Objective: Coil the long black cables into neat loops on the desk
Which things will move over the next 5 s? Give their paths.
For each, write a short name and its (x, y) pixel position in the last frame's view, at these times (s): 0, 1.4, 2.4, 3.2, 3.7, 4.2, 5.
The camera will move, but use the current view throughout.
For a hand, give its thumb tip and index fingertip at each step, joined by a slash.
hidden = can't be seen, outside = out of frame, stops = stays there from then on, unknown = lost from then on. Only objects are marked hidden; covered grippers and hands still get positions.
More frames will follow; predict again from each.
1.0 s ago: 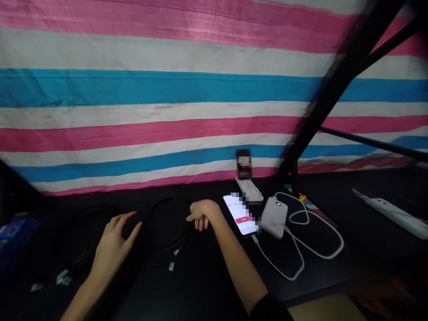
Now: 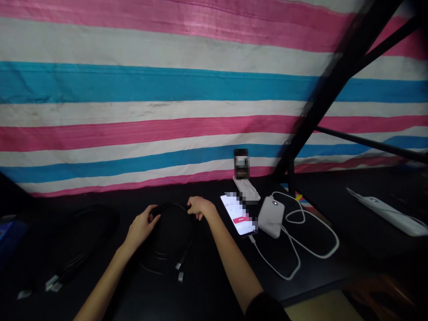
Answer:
long black cable: (171, 232) (152, 190) (125, 215) (125, 225) (140, 217) (136, 208) (162, 216)
left hand: (158, 214)/(157, 207) (72, 211)/(93, 222) (103, 206)/(118, 225) (109, 210)/(124, 224) (126, 209)/(132, 216) (107, 222)/(134, 200) (152, 210)/(151, 212)
right hand: (190, 215)/(188, 209) (202, 159)/(197, 161) (171, 168)/(166, 166) (167, 167)/(158, 165) (132, 210)/(137, 185) (149, 181)/(139, 175) (181, 203)/(180, 206)

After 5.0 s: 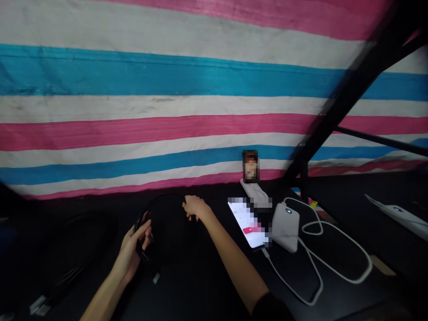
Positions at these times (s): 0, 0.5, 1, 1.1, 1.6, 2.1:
left hand: (153, 220)/(152, 221) (156, 225)/(147, 213) (152, 223)/(141, 210) (152, 223)/(145, 211) (157, 226)/(157, 217) (169, 241)/(175, 228)
right hand: (184, 209)/(184, 212) (190, 210)/(189, 213) (186, 203)/(187, 204) (187, 205)/(187, 202) (187, 198)/(189, 194) (185, 199)/(187, 196)

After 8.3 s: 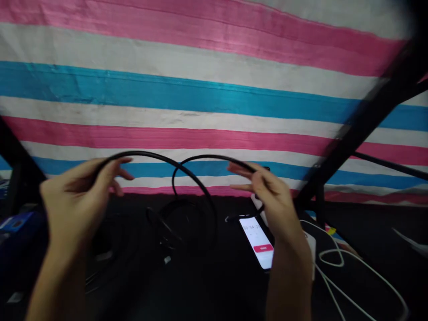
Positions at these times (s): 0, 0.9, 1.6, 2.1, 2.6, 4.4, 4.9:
long black cable: (179, 183) (181, 177) (182, 196) (184, 186) (189, 193) (175, 172) (185, 188)
right hand: (253, 170)/(238, 164) (290, 156)/(275, 156) unknown

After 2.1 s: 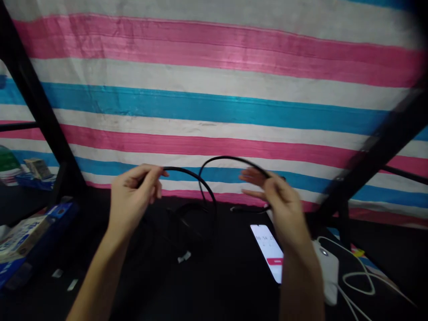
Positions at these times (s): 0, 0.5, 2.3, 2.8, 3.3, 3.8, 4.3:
long black cable: (206, 189) (209, 196) (194, 177) (202, 191) (203, 204) (200, 197) (194, 215)
left hand: (162, 167)/(165, 175) (211, 231)/(192, 159) (188, 190)/(187, 193) (198, 191)/(187, 205) (203, 200)/(186, 207) (188, 186)/(182, 197) (182, 209)/(177, 218)
right hand: (264, 177)/(249, 170) (236, 180)/(224, 176) (217, 182)/(212, 193) (219, 185)/(222, 195) (212, 194)/(213, 204) (214, 196)/(214, 205) (208, 214)/(209, 212)

